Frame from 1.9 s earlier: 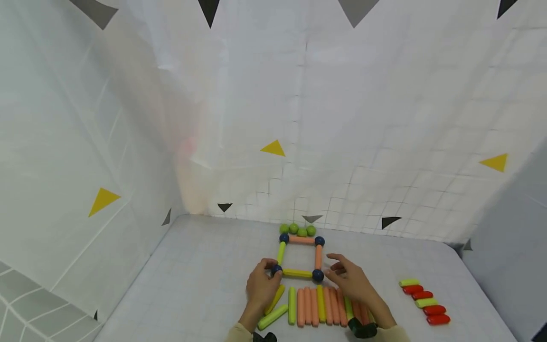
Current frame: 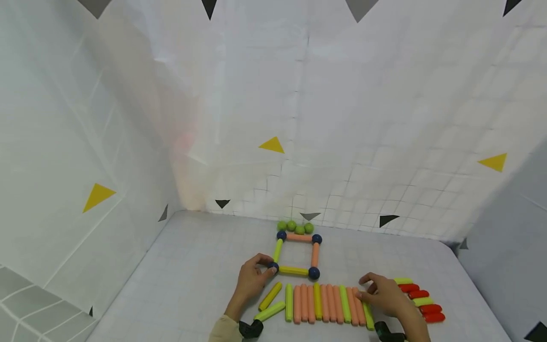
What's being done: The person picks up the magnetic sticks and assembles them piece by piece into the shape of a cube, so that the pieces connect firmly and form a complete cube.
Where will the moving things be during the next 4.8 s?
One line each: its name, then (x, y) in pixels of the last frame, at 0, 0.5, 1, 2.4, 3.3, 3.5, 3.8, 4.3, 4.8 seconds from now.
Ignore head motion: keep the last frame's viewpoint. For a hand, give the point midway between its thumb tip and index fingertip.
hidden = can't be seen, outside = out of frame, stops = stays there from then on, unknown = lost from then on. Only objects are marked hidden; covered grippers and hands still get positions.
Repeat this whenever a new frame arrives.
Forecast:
long lime-green magnetic stick: (368, 312) (369, 311) (355, 268) (288, 256) stops
short lime-green magnetic stick: (403, 281) (403, 281) (403, 281) (403, 281) (403, 281) (402, 280) (401, 279) (405, 283) (369, 257)
right hand: (364, 290) (362, 290) (369, 255) (301, 246) (356, 248) (382, 261) (402, 284) (404, 284) (371, 259)

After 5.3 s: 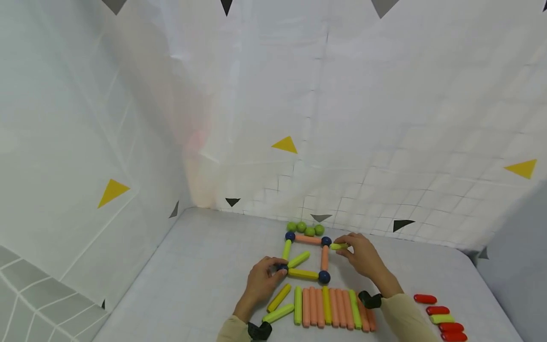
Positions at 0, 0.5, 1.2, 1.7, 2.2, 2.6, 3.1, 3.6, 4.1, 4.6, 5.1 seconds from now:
short lime-green magnetic stick: (338, 247) (322, 248) (315, 251) stops
right hand: (342, 249) (325, 251) (319, 252) (313, 256) (312, 257) (313, 256) (314, 256) (315, 253) (312, 241) (322, 248) (315, 254)

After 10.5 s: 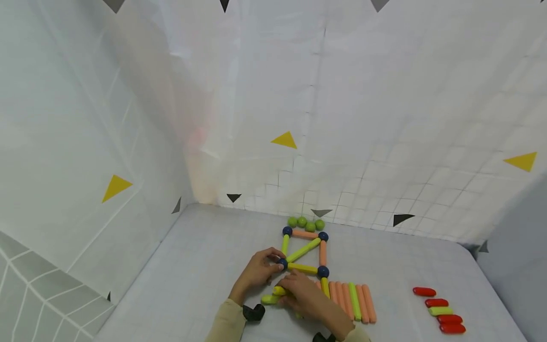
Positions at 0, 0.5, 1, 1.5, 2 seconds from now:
long yellow magnetic stick: (279, 291) (302, 260) (298, 247) (286, 247) (284, 250)
right hand: (282, 297) (299, 263) (302, 245) (289, 247) (291, 246)

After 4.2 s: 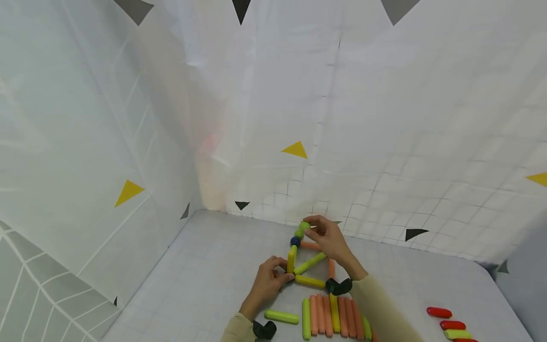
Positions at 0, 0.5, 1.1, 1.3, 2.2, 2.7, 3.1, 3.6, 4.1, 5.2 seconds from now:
green magnetic ball: (305, 227) (294, 246) (292, 248) stops
long yellow magnetic stick: (335, 313) (335, 313) (335, 313) (335, 313) (333, 303) (334, 312) (330, 266) (321, 251) (316, 252) (316, 252)
left hand: (299, 272) (299, 272) (299, 272) (299, 272) (299, 272) (299, 272) (299, 272) (299, 272) (299, 272) (309, 250)
right hand: (310, 227) (298, 245) (312, 253) (330, 277) (338, 310) (338, 292) (344, 260) (338, 249) (333, 250) (330, 252)

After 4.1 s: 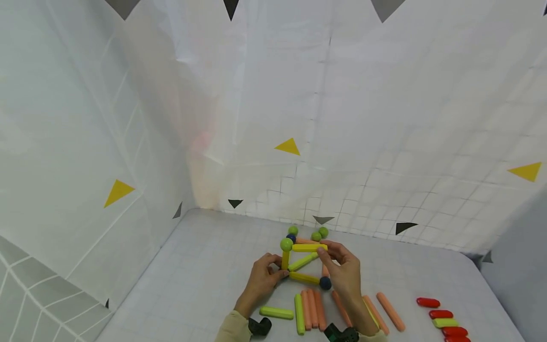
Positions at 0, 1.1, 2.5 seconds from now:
left hand: (293, 268) (303, 246) (304, 248)
right hand: (326, 246) (324, 248) (338, 232)

